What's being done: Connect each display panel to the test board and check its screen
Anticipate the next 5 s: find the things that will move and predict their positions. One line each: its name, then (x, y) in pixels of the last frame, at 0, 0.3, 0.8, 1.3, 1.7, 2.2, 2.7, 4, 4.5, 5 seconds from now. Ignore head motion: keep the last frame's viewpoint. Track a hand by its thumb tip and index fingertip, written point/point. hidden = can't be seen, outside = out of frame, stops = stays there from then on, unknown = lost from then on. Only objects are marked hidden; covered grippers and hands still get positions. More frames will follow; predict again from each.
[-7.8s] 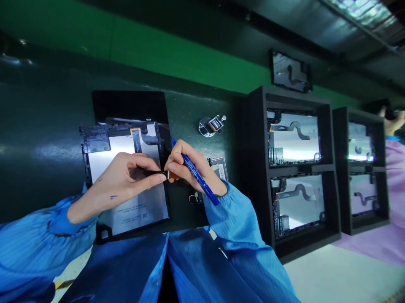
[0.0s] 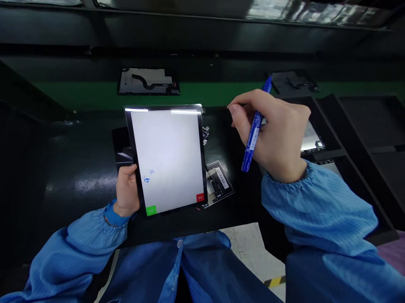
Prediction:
blue pen: (256, 125) (233, 129) (260, 164) (216, 130) (221, 127) (228, 126) (258, 127) (227, 185) (237, 178) (223, 157)
display panel with flex cable: (168, 160) (173, 162) (175, 165) (183, 176) (186, 186) (186, 182) (180, 168) hidden (137, 144) (153, 219)
left hand: (136, 163)/(145, 162) (139, 165)/(146, 165) (144, 165)/(153, 163) (149, 169)/(147, 174) (149, 170)/(141, 173) (151, 177)/(141, 177) (145, 166)/(145, 170) unknown
right hand: (230, 106)/(227, 110) (214, 115)/(213, 108) (210, 161)/(217, 171) (185, 154)/(194, 91) (203, 123)/(200, 93) (208, 118)/(202, 98) (244, 105)/(233, 95) (213, 174)/(207, 170) (209, 167)/(202, 158) (194, 156)/(187, 133)

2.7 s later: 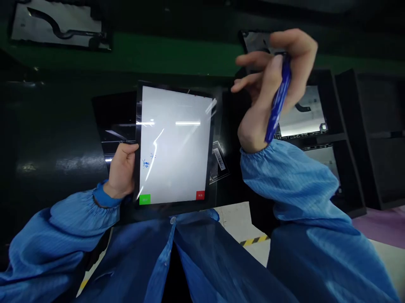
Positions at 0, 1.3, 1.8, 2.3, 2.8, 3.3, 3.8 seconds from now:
blue pen: (278, 97) (223, 166) (238, 159) (231, 134) (224, 124) (183, 167) (182, 167)
display panel with flex cable: (175, 147) hidden (124, 116) (145, 202) (136, 175) (134, 163) (134, 163)
right hand: (268, 62)/(255, 47) (210, 154)/(204, 150) (209, 147)/(201, 136) (196, 132)/(190, 99) (196, 136)/(189, 113) (167, 181)/(163, 161) (160, 171)/(163, 169)

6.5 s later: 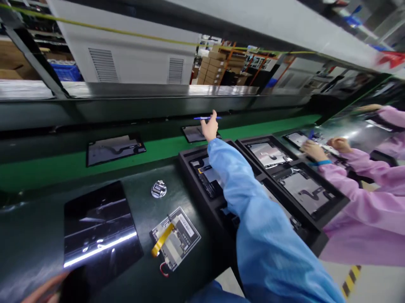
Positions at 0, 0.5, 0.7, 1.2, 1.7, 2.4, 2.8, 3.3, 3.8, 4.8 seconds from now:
blue pen: (208, 118) (169, 236) (170, 247) (174, 226) (172, 213) (172, 215) (171, 208) (169, 208) (162, 222) (160, 230)
display panel with flex cable: (197, 133) (180, 149) stops
display panel with flex cable: (101, 236) (96, 274) outside (90, 253) (108, 246) (114, 243) (123, 234) (112, 225) stops
test board with orange ribbon cable: (177, 239) (177, 245) (174, 247) (168, 249) (160, 243) (159, 241) (168, 241) (168, 242) (166, 244) (166, 247)
right hand: (201, 120)/(205, 113) (163, 251)/(155, 237) (164, 262)/(151, 254) (153, 234)/(154, 232) (146, 213)/(150, 216) (144, 227)/(153, 229) (145, 217)/(154, 221) (145, 213)/(151, 220) (135, 226)/(142, 231) (131, 233)/(139, 238)

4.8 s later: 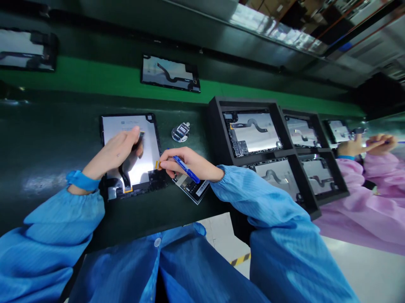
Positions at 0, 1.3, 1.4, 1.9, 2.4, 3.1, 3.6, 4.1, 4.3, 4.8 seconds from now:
blue pen: (185, 169) (185, 168) (185, 169) (186, 167) (187, 167) (186, 169) (187, 171) (187, 171) (188, 172) (264, 214)
left hand: (139, 127)/(139, 155) (141, 148)/(135, 157) (150, 155)/(146, 160) (157, 159)/(154, 164) (156, 159)/(154, 164) (157, 160)/(156, 166) (158, 162)/(159, 168) (163, 167)/(161, 173) (163, 167)/(161, 174) (148, 156)/(151, 159)
right hand: (158, 164)/(161, 170) (161, 161)/(163, 167) (161, 161)/(164, 167) (160, 161)/(165, 167) (162, 160)/(166, 166) (162, 162)/(166, 166) (161, 165)/(164, 168) (163, 169)/(169, 174) (162, 170)/(169, 175) (228, 182)/(217, 170)

